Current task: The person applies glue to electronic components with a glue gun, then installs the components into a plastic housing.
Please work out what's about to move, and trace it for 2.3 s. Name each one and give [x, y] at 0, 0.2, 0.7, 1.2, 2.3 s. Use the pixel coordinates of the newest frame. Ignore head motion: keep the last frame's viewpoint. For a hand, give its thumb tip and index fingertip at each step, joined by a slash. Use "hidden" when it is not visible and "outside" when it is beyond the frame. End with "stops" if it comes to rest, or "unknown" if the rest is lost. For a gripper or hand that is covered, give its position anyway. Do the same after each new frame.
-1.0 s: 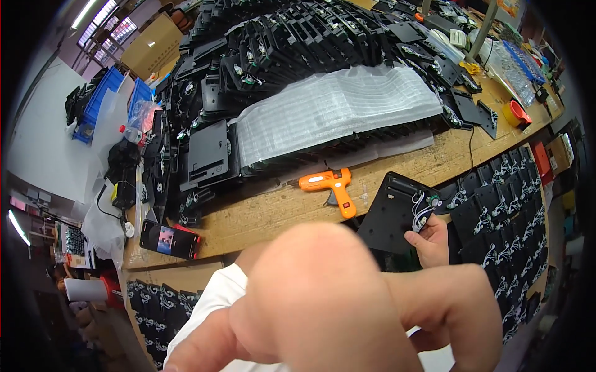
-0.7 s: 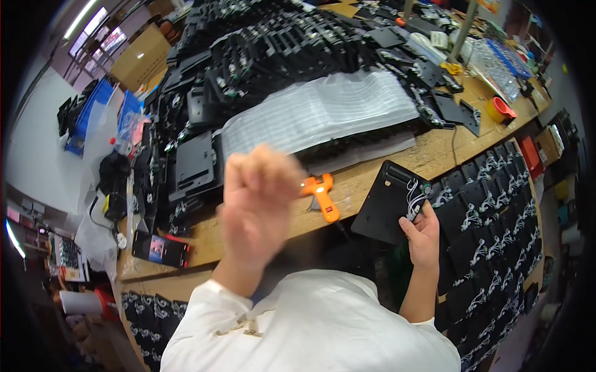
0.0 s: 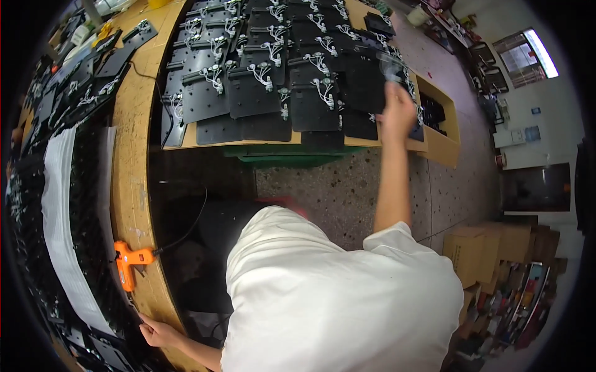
black plastic housing with white wires: [371, 79] [437, 106] [262, 127] [180, 339] [150, 327]
orange glue gun: [128, 259] [128, 259] [128, 259] [128, 259] [137, 289]
left hand: [139, 315]/[155, 329] [140, 317]/[157, 330] [173, 282]/[144, 278] [189, 354]/[183, 362] [193, 369]/[170, 337]
right hand: [388, 83]/[387, 84] [442, 114]/[439, 117] [272, 126]/[280, 108] [149, 264]/[139, 244] [163, 309]/[150, 285]

